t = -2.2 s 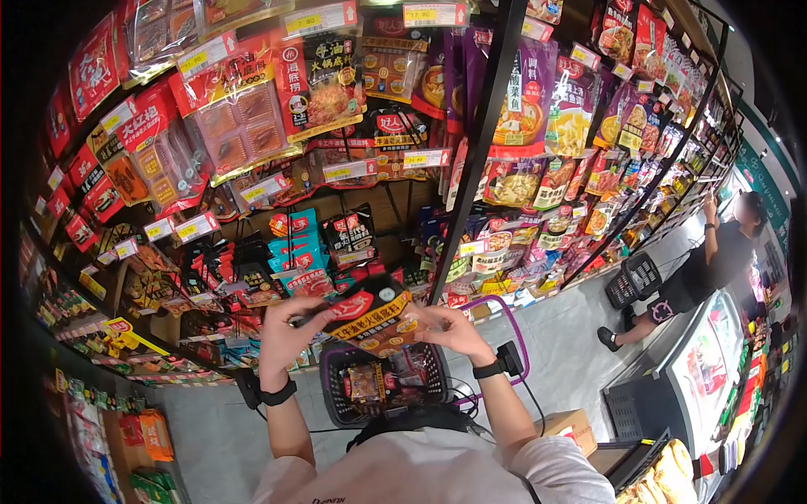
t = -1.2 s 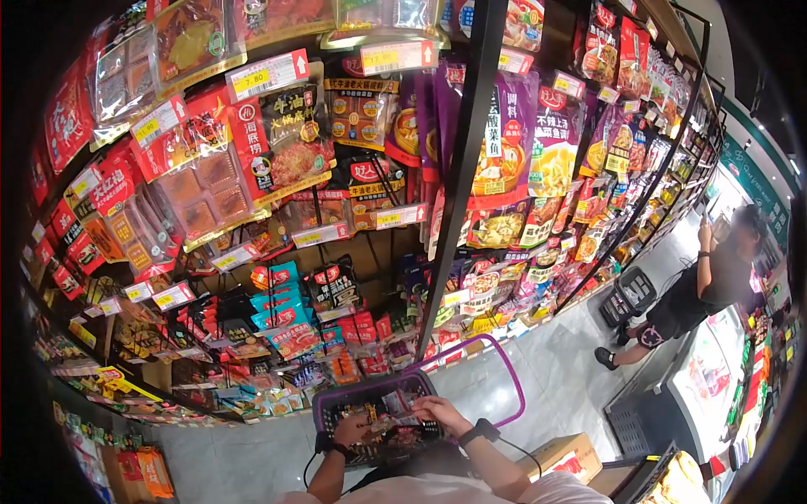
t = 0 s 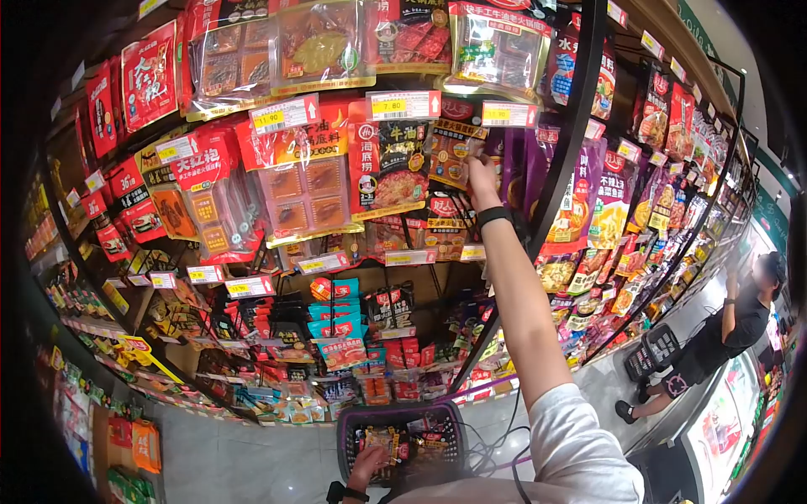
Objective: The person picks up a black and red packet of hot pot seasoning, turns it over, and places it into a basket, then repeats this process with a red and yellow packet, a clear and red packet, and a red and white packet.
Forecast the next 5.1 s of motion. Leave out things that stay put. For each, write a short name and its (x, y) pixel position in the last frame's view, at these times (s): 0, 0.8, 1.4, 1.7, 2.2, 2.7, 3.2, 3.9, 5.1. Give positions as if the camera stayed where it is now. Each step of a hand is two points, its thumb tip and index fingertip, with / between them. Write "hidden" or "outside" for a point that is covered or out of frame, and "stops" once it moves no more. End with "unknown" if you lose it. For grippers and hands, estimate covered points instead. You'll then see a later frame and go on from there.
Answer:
black and red Haidilao seasoning packet: (390, 164) (390, 164) (390, 164) (390, 164) (387, 168) (398, 214) (407, 335) (375, 371) (383, 374)
left hand: (379, 448)/(385, 448) (379, 450)/(386, 452) (397, 444)/(402, 447) (405, 442)/(410, 445) (389, 443)/(397, 444) (383, 446)/(390, 447) (380, 432)/(380, 419) (421, 438)/(414, 397) (437, 448)/(420, 408)
right hand: (468, 158)/(473, 154) (437, 162)/(448, 162) (481, 171)/(500, 143) (433, 172)/(441, 159) (402, 188)/(403, 179) (433, 234)/(427, 218) (441, 375)/(438, 357) (421, 468)/(412, 430) (418, 453)/(423, 420)

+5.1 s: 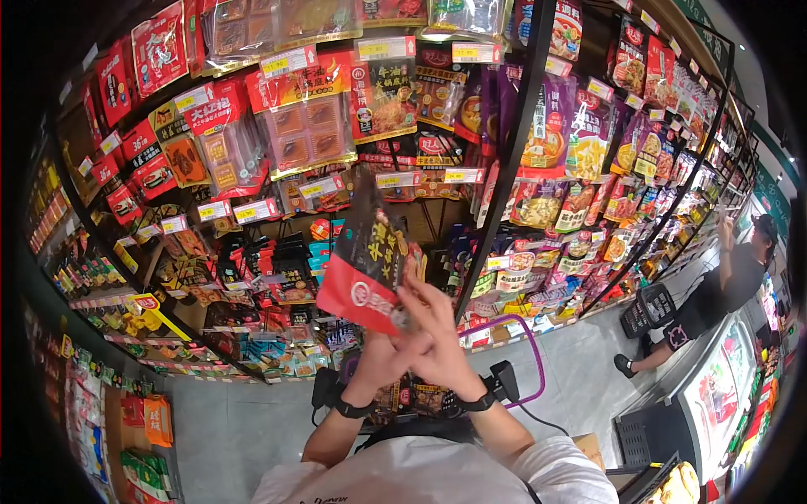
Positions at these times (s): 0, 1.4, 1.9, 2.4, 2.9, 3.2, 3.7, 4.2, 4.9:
black and red Haidilao seasoning packet: (369, 258) (396, 324) (395, 334) (390, 338) (397, 366) (391, 376) (388, 380) (391, 389) (391, 389)
black and red Haidilao seasoning packet: (383, 98) (383, 98) (383, 98) (383, 98) (383, 98) (383, 98) (383, 98) (385, 100) (388, 119)
left hand: (420, 333)/(403, 292) (382, 345)/(377, 341) (387, 349)/(379, 343) (372, 343)/(370, 336) (393, 367)/(385, 368) (385, 373)/(379, 375) (390, 390)/(392, 393) (394, 371)/(398, 376) (387, 375)/(392, 378)
right hand: (402, 335)/(403, 293) (417, 328)/(413, 323) (419, 342)/(417, 328) (415, 344)/(413, 332) (417, 316)/(413, 317) (437, 221)/(429, 226) (418, 109)/(425, 107) (409, 118)/(407, 116) (427, 132)/(417, 129)

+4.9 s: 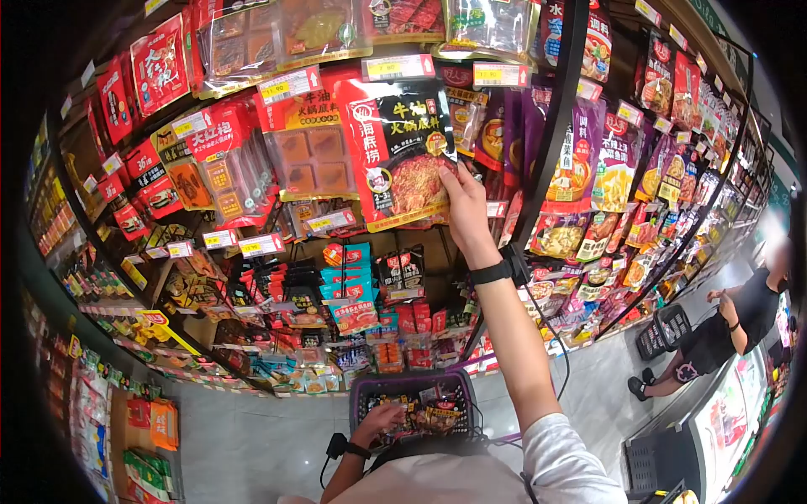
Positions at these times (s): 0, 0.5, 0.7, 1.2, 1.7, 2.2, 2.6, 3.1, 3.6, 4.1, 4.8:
black and red Haidilao seasoning packet: (401, 154) (410, 212) (403, 254) (432, 287) (428, 300) (424, 312) (429, 316) (420, 321) (438, 350) (435, 363) (411, 403)
left hand: (397, 408)/(402, 410) (395, 362)/(398, 338) (371, 327)/(367, 290) (379, 297)/(397, 286) (369, 297)/(388, 286) (362, 303)/(381, 288) (362, 309)/(383, 298) (363, 315)/(378, 302) (400, 340)/(403, 335) (414, 363)/(406, 341) (392, 400)/(393, 399)
right hand: (445, 168)/(434, 163) (468, 243)/(457, 236) (464, 285)/(455, 276) (484, 305)/(472, 298) (474, 317)/(464, 302) (470, 330)/(459, 310) (471, 335)/(462, 314) (459, 336)/(453, 321) (456, 327)/(453, 316) (444, 348)/(445, 334) (422, 394)/(421, 390)

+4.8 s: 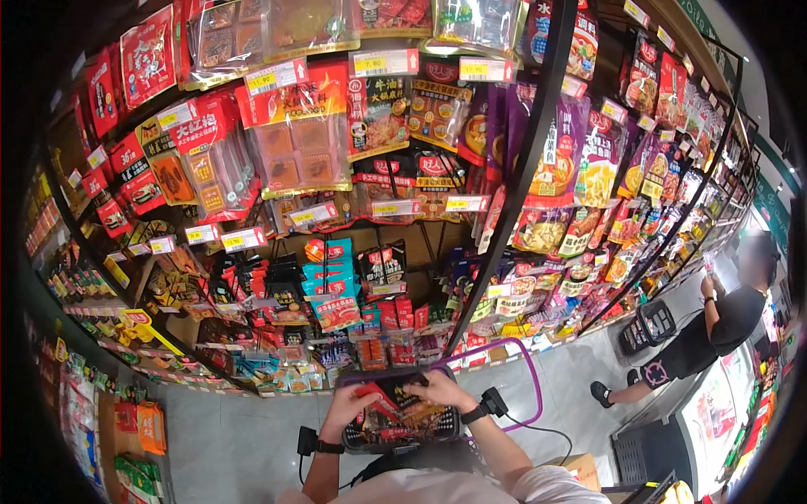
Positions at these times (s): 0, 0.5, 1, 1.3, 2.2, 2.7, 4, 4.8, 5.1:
black and red Haidilao seasoning packet: (380, 113) (380, 113) (380, 113) (380, 113) (396, 122) (393, 147) (397, 331) (457, 289) (474, 278)
left hand: (377, 396)/(378, 395) (387, 405)/(382, 400) (366, 406)/(363, 409) (374, 406)/(381, 408) (383, 399)/(391, 402) (397, 392)/(404, 394) (387, 368)/(385, 372) (457, 334)/(451, 331) (480, 322)/(473, 319)
right hand: (407, 389)/(406, 385) (394, 352)/(387, 350) (427, 146)/(423, 135) (400, 131)/(417, 121) (424, 119)/(426, 113) (453, 175)/(449, 163) (423, 362)/(419, 355) (490, 336)/(482, 325) (508, 325)/(502, 314)

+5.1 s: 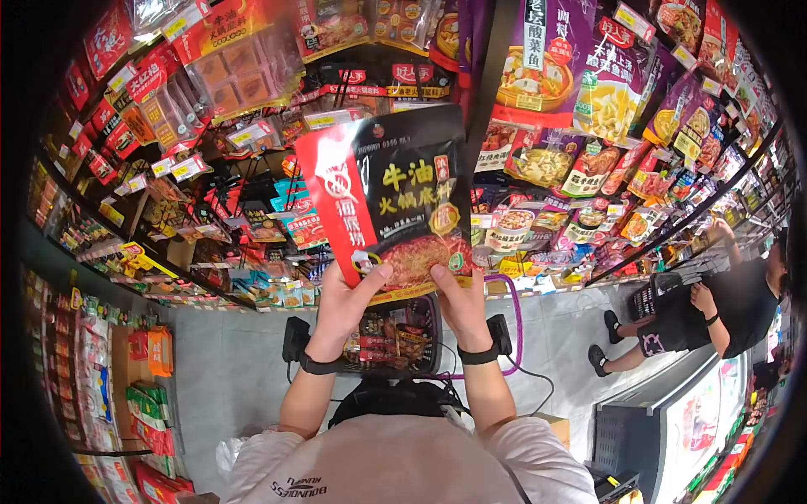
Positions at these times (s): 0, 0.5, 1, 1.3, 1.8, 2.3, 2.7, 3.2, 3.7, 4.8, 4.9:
black and red Haidilao seasoning packet: (388, 205) (398, 205) (398, 187) (388, 168) (373, 162) (366, 159) (380, 168) (409, 139) (377, 238) (367, 333) (367, 332)
left hand: (383, 263)/(379, 257) (359, 207)/(374, 197) (347, 162)/(355, 167) (342, 163)/(338, 161) (286, 156)/(288, 166) (260, 139)/(270, 159) (282, 146)/(290, 160) (297, 213)/(302, 193) (311, 265)/(307, 244) (335, 350)/(333, 349) (333, 352)/(331, 351)
right hand: (434, 271)/(432, 256) (433, 283)/(433, 262) (410, 268)/(411, 250) (388, 255)/(393, 236) (355, 255)/(363, 234) (369, 245)/(381, 212) (349, 248)/(352, 233) (344, 227)/(347, 210) (349, 273)/(349, 252) (375, 334)/(378, 327) (369, 321)/(370, 314)

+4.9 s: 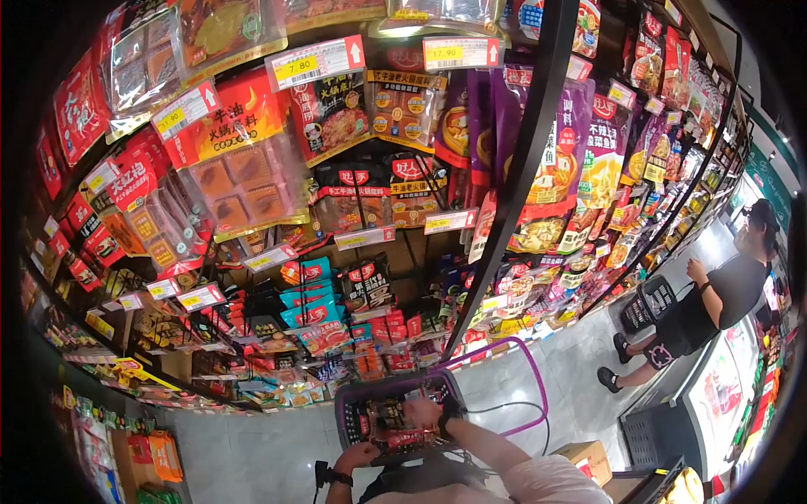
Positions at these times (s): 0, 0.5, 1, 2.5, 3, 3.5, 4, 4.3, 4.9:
red and yellow packet with clear window: (238, 159) (238, 159) (238, 159) (238, 165) (233, 181) (247, 292) (318, 298) (299, 298) (359, 307)
left hand: (380, 450)/(375, 450) (378, 437)/(378, 435) (370, 447)/(372, 442) (359, 450)/(357, 450) (343, 454)/(345, 452) (312, 443)/(321, 442) (282, 434)/(262, 388) (266, 393)/(273, 344) (256, 390)/(274, 343)
right hand: (407, 414)/(405, 407) (385, 226)/(372, 221) (352, 102)/(369, 89) (252, 176)/(256, 157) (235, 178)/(236, 160) (257, 313)/(257, 272) (314, 380)/(324, 351) (304, 436)/(281, 399) (417, 411)/(437, 390)

